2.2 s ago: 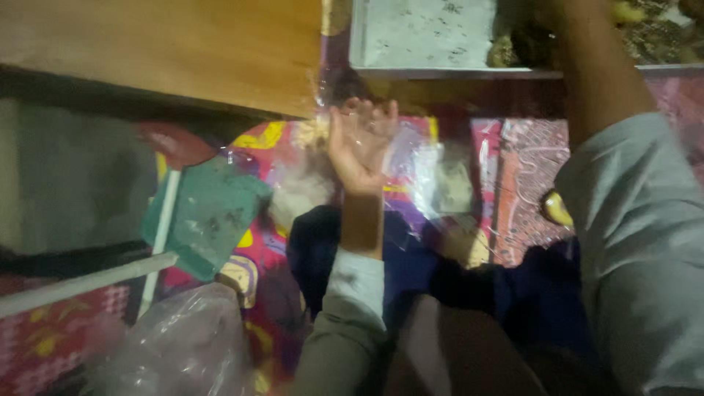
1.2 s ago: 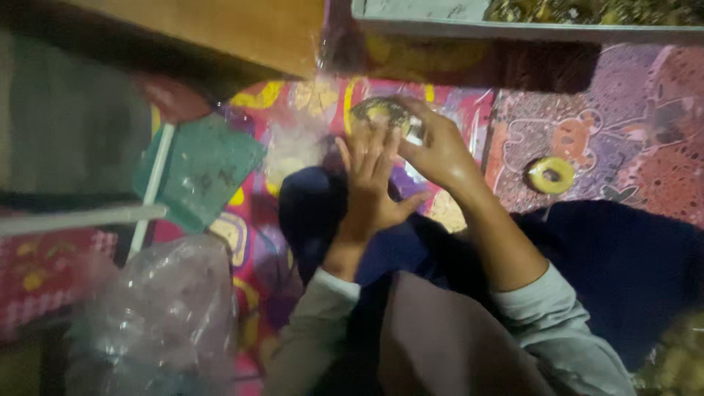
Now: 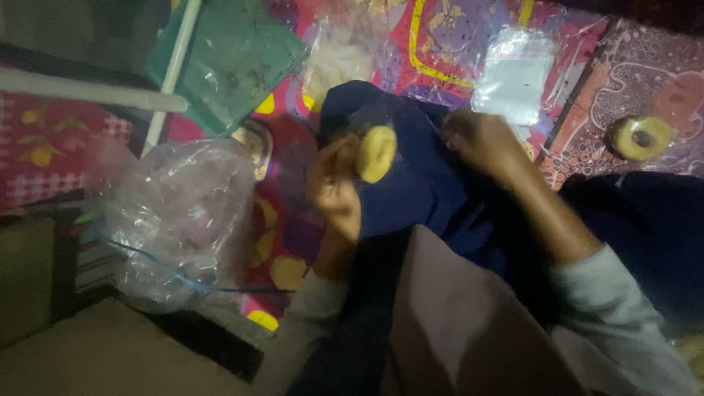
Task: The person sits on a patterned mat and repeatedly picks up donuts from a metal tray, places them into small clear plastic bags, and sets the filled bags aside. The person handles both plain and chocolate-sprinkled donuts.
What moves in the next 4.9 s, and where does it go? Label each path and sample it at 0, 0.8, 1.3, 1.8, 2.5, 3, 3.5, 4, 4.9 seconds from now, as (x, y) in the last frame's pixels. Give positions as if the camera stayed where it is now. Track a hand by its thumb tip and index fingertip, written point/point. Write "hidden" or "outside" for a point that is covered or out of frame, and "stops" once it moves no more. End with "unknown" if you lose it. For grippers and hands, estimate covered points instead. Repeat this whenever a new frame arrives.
chocolate-sprinkled donut: (376, 154) (382, 116) (493, 122) (572, 120) (671, 117) stops
small clear plastic bag: (376, 145) (382, 116) (493, 122) (572, 120) (671, 117) stops
chocolate-sprinkled donut: hidden hidden hidden hidden hidden hidden outside outside (368, 186)
small clear plastic bag: hidden hidden hidden hidden (565, 34) outside outside outside (368, 172)
left hand: (356, 148)/(355, 139) (352, 141)/(352, 142) (473, 120)/(467, 119) (532, 54)/(533, 51) (555, 17)/outside outside outside outside (348, 141)/(347, 135)
right hand: (429, 137)/(427, 107) (415, 107)/(412, 111) (500, 113)/(510, 89) (648, 81)/outside (598, 37)/(608, 3) outside outside outside (362, 171)/(367, 166)

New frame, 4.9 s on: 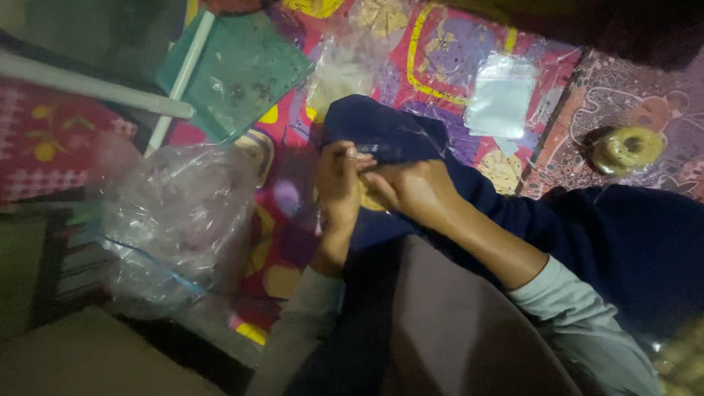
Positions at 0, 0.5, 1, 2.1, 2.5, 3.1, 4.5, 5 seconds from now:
bagged yellow donut: (612, 156) (612, 156) (612, 156) (612, 156) (617, 160) (626, 168) hidden hidden
chocolate-sprinkled donut: (635, 146) (635, 146) (635, 146) (635, 146) (649, 150) (672, 157) hidden hidden
small clear plastic bag: (635, 146) (635, 146) (635, 146) (635, 146) (649, 150) (672, 157) hidden hidden
chocolate-sprinkled donut: (372, 195) (390, 186) (370, 184) (434, 151) (691, 138) (693, 143) hidden hidden
small clear plastic bag: (372, 181) (389, 180) (370, 182) (437, 151) (691, 138) (693, 143) hidden hidden
left hand: (353, 153)/(353, 148) (365, 165)/(374, 164) (345, 176)/(354, 171) (417, 162)/(412, 166) (658, 118)/(644, 102) (693, 132)/(679, 116) (687, 249)/(699, 238) (580, 129)/(576, 120)
right hand: (367, 179)/(372, 175) (436, 103)/(435, 85) (392, 148)/(396, 128) (463, 151)/(468, 147) outside/(698, 137) (693, 142)/outside outside unknown

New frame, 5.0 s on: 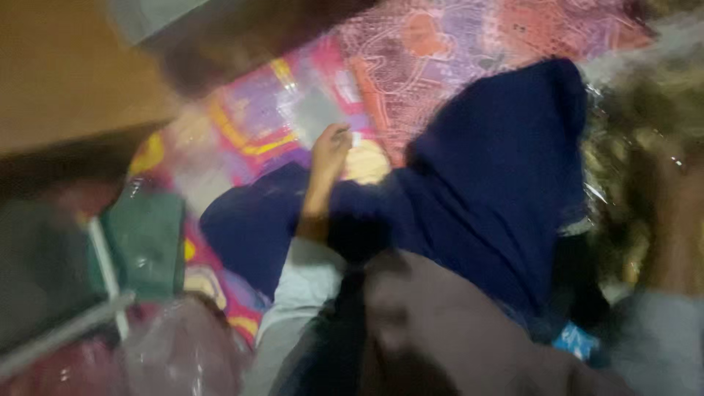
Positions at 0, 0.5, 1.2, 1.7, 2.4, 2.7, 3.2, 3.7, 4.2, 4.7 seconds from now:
chocolate-sprinkled donut: hidden hidden hidden hidden outside outside outside outside (176, 119) (171, 102)
small clear plastic bag: hidden (300, 116) (258, 128) (247, 130) (237, 125) (230, 118) (241, 113) (235, 110) (221, 104) (218, 87)
left hand: (350, 133)/(348, 126) (305, 117)/(294, 109) (264, 135)/(245, 119) (255, 134)/(247, 125) (275, 136)/(265, 135) (222, 112)/(216, 103) (222, 99)/(220, 84) (211, 89)/(207, 80) (198, 67)/(198, 54) (239, 100)/(257, 67)

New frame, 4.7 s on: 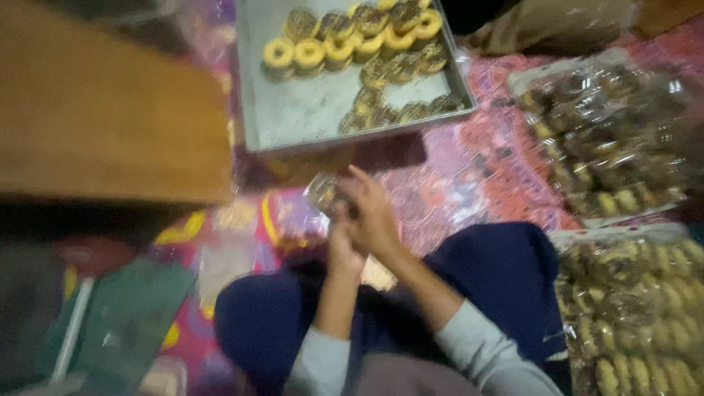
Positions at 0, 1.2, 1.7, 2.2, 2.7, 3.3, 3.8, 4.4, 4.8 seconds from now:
chocolate-sprinkled donut: (328, 195) (247, 363) (253, 361) (257, 365) (254, 353) (266, 341) (267, 308) (394, 213) (409, 217)
small clear plastic bag: (326, 192) (256, 354) (259, 351) (264, 356) (261, 348) (268, 337) (267, 309) (393, 213) (409, 217)
left hand: (333, 206)/(346, 187) (233, 336)/(236, 331) (234, 338)/(242, 331) (239, 350)/(245, 343) (240, 342)/(246, 334) (225, 347)/(242, 334) (251, 336)/(255, 343) (360, 238)/(355, 228) (362, 224)/(360, 215)
right hand: (335, 212)/(339, 175) (243, 343)/(245, 336) (255, 338)/(253, 332) (252, 306)/(242, 295) (250, 298)/(232, 283) (270, 313)/(260, 320) (284, 304)/(291, 305) (399, 201)/(398, 198) (484, 182)/(495, 173)

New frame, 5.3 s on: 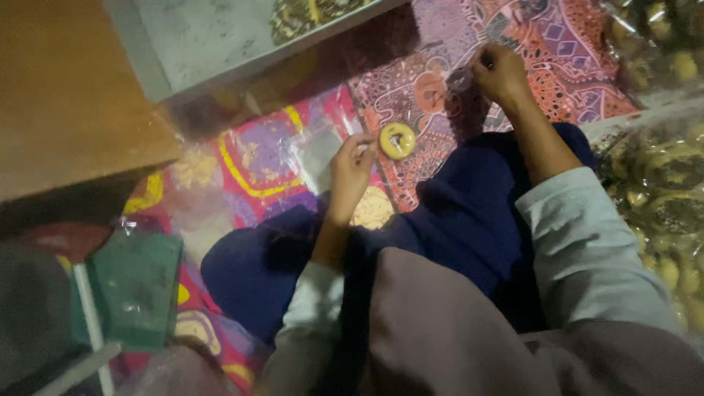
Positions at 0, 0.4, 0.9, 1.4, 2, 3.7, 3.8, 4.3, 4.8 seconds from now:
chocolate-sprinkled donut: hidden hidden hidden hidden hidden hidden (306, 75) (235, 166) (231, 339)
small clear plastic bag: (462, 79) (399, 108) (318, 190) (262, 207) (277, 199) (211, 159) (201, 163) (175, 203) (197, 371)
left hand: (373, 146)/(373, 140) (367, 133)/(363, 120) (335, 166)/(334, 161) (296, 179)/(286, 171) (306, 179)/(307, 169) (201, 149)/(205, 134) (192, 151)/(196, 135) (237, 203)/(231, 164) (218, 334)/(218, 325)
right hand: (471, 63)/(478, 60) (435, 86)/(437, 92) (356, 167)/(349, 136) (307, 173)/(300, 167) (314, 166)/(310, 159) unknown

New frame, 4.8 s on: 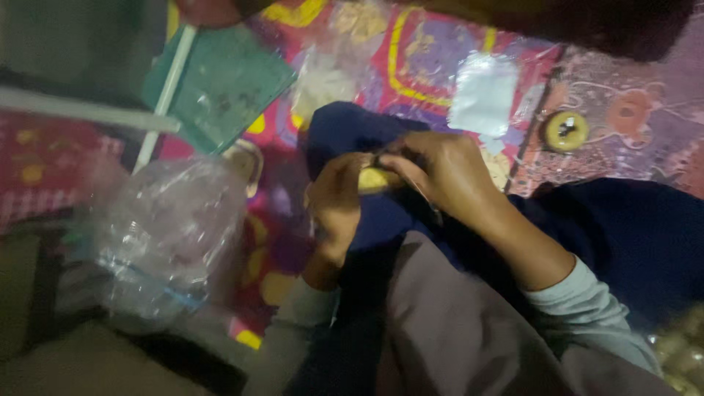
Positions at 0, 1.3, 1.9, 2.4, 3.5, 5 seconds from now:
chocolate-sprinkled donut: (377, 176) hidden (367, 198) (376, 190) (633, 143) (662, 111)
small clear plastic bag: (377, 174) hidden (367, 186) (377, 180) (633, 143) (662, 111)
small clear plastic bag: hidden hidden hidden hidden (499, 88) (534, 49)
left hand: (357, 163)/(361, 155) (356, 166)/(354, 159) (319, 182)/(311, 164) (338, 183)/(343, 182) (500, 95)/(505, 90) (514, 33)/(529, 19)
right hand: (392, 165)/(392, 154) (366, 163)/(357, 137) (378, 178)/(369, 169) (379, 151)/(387, 167) (584, 106)/(602, 89) unknown

